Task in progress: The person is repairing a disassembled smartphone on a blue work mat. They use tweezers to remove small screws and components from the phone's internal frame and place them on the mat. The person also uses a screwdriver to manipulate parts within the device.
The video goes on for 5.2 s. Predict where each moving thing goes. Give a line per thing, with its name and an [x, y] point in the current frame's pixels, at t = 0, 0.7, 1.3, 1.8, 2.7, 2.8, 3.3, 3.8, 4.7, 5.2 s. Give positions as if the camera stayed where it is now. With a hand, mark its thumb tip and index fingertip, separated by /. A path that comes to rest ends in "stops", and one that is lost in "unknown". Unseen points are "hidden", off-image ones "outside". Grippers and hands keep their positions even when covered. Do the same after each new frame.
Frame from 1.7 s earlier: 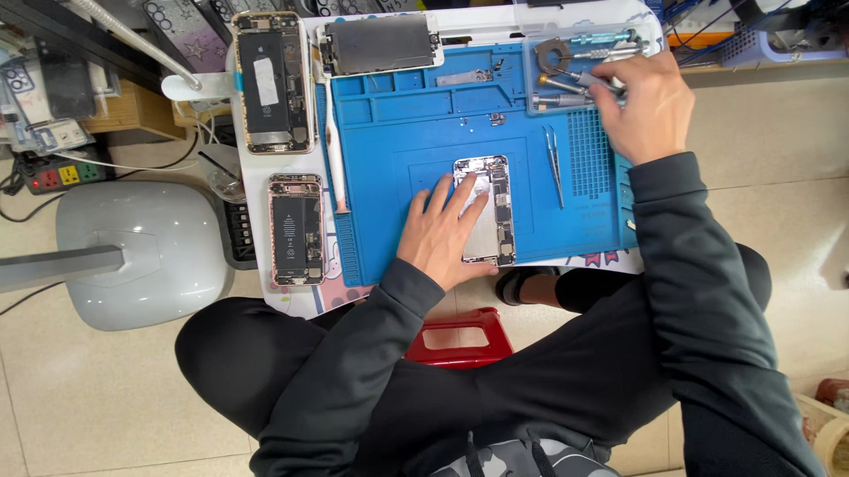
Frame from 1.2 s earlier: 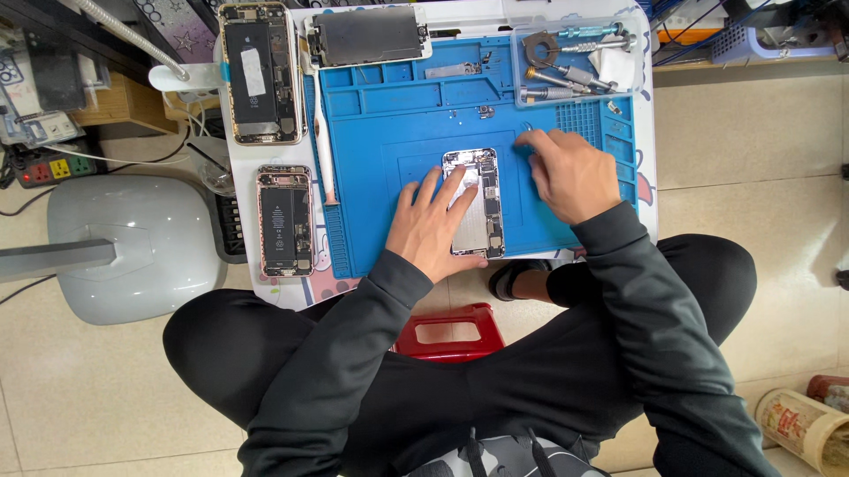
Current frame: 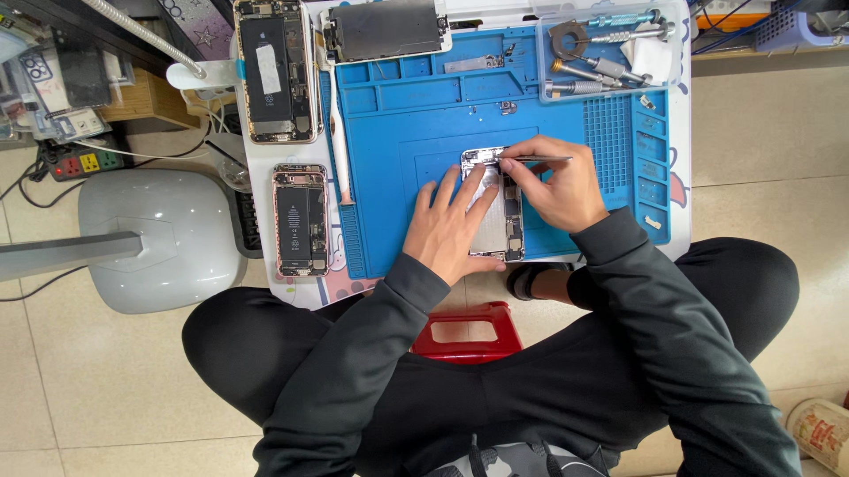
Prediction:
metal tweezers: [533, 159] [531, 157] [533, 155] [541, 152] [546, 152] [550, 150] [553, 190] [549, 191] [532, 134] [499, 134]
left hand: [505, 269]/[494, 190] [506, 270]/[496, 191] [507, 272]/[496, 192] [508, 272]/[496, 192] [480, 189]/[484, 184] [480, 187]/[486, 183] [477, 184]/[478, 178] [477, 184]/[478, 176] [470, 199]/[460, 167] [479, 208]/[463, 169]
right hand: [507, 159]/[503, 158] [505, 156]/[502, 156] [505, 157]/[499, 157] [508, 153]/[502, 155] [511, 164]/[504, 174] [513, 160]/[507, 173] [504, 185]/[503, 190] [502, 186]/[502, 192] [499, 135]/[494, 137] [472, 132]/[469, 135]

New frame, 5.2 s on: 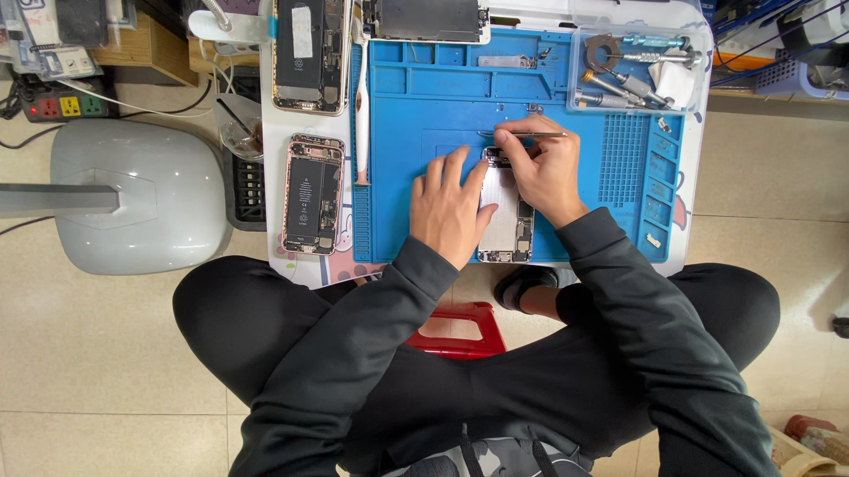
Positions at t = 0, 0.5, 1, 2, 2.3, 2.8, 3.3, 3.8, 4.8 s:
metal tweezers: [525, 134] [527, 135] [525, 137] [588, 198] stops
right hand: [500, 129]/[496, 131] [502, 129]/[498, 130] [500, 131]/[497, 134] [605, 197]/[581, 182] [466, 341]/[474, 340] [466, 246]/[471, 235] [477, 244]/[481, 237] outside outside

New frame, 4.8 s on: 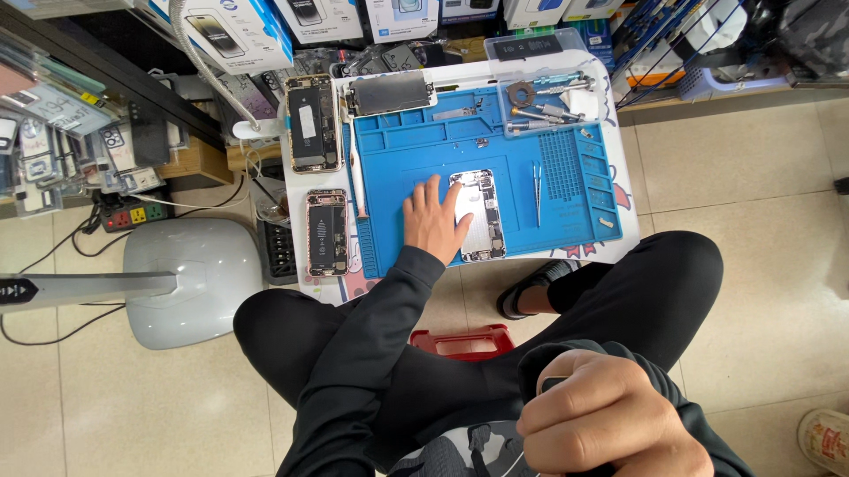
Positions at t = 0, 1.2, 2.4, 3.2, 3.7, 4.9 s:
silver precision screwdriver: [554, 111] [554, 111] [554, 111] [564, 107] [517, 139] [478, 157]
right hand: [555, 465]/outside [473, 305]/[478, 304] [505, 272]/[506, 283] [551, 111]/[554, 105] [501, 144]/[502, 143] [462, 165]/[463, 161]

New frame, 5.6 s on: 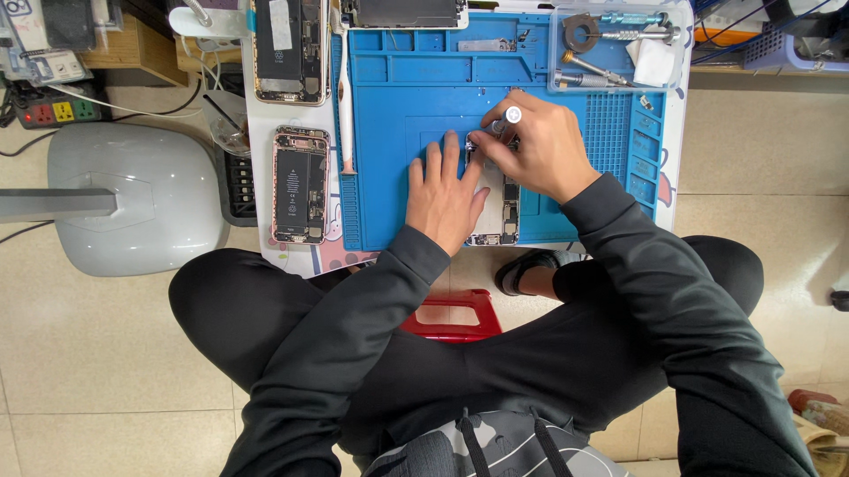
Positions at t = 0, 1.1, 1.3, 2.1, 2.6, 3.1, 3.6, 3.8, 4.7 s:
silver precision screwdriver: [503, 122] [476, 119] [477, 117] [477, 118] [482, 122] [530, 120] [654, 54] [638, 62] [625, 64]
right hand: [477, 131]/[487, 125] [479, 122]/[474, 117] [489, 114]/[479, 111] [487, 115]/[480, 113] [488, 128]/[483, 116] [519, 122]/[525, 100] [638, 56]/[646, 45] [627, 62]/[627, 55] [575, 156]/[567, 155]

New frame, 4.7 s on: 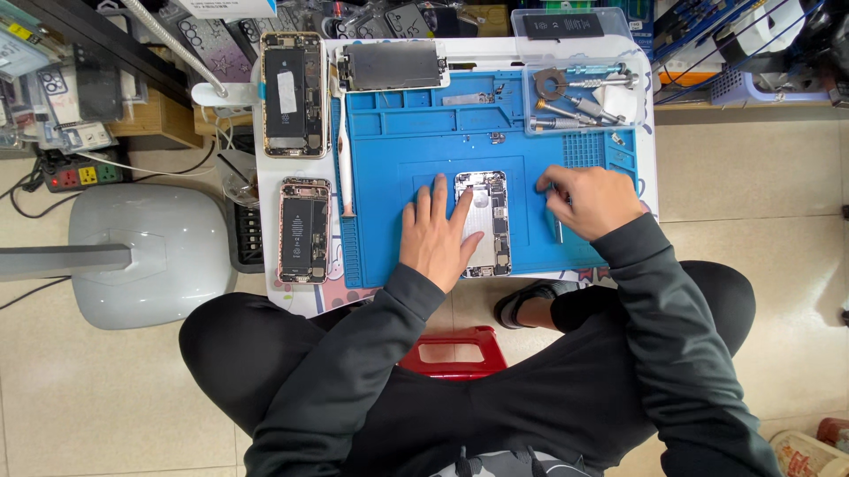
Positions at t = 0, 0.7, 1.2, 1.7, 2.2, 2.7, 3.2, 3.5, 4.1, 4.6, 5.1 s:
metal tweezers: [557, 215] [540, 159] [497, 169] [496, 170] [522, 165] [515, 176] [543, 188] [540, 196] [527, 198] [526, 197] [521, 192]
left hand: [482, 231]/[468, 191] [485, 228]/[469, 189] [485, 229]/[467, 188] [482, 230]/[467, 194] [455, 192]/[453, 174] [464, 194]/[465, 192] [468, 192]/[472, 187] [469, 194]/[471, 190] [474, 197]/[473, 191] [471, 197]/[473, 192] [479, 204]/[477, 187]
right hand: [556, 190]/[549, 189] [508, 159]/[493, 160] [479, 179]/[479, 180] [481, 178]/[477, 179] [488, 180]/[483, 180] [485, 188]/[483, 187] [498, 192]/[502, 195] [497, 203]/[497, 209] [495, 201]/[493, 207] [494, 200]/[494, 209] [496, 194]/[497, 200]

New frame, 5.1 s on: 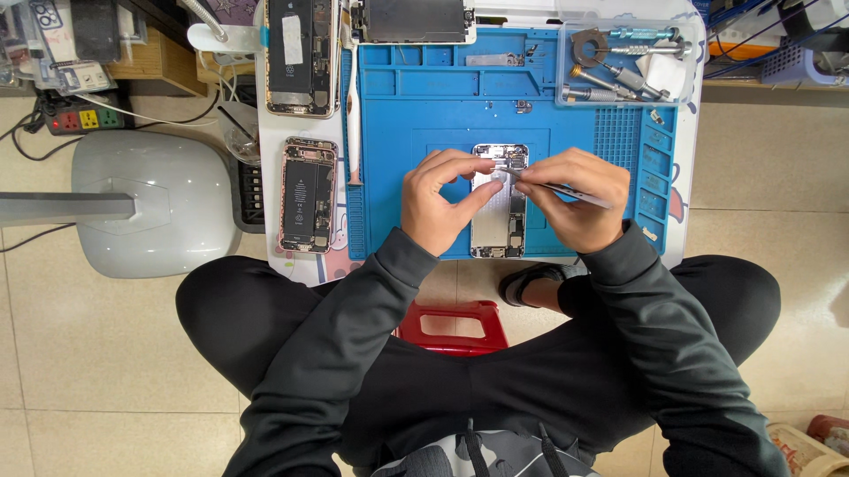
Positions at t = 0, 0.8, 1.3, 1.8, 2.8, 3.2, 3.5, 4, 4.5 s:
metal tweezers: [560, 188] [490, 137] [501, 136] [525, 162] [489, 148] [487, 145] [501, 129] [500, 138] [498, 139]
small metal bracket: hidden hidden hidden [492, 161] [455, 124] stops
left hand: [497, 182]/[496, 164] [469, 183]/[430, 134] [470, 184]/[430, 134] [468, 183]/[437, 137] [468, 185]/[446, 141] [467, 184]/[446, 139] [467, 184]/[447, 141] [482, 176]/[454, 134] [483, 178]/[454, 134]
right hand: [518, 173]/[519, 180] [468, 133]/[465, 132] [477, 127]/[475, 122] [509, 160]/[507, 155] [473, 136]/[468, 134] [473, 136]/[468, 133] [484, 125]/[481, 118] [476, 128]/[471, 123] [475, 130]/[468, 126]

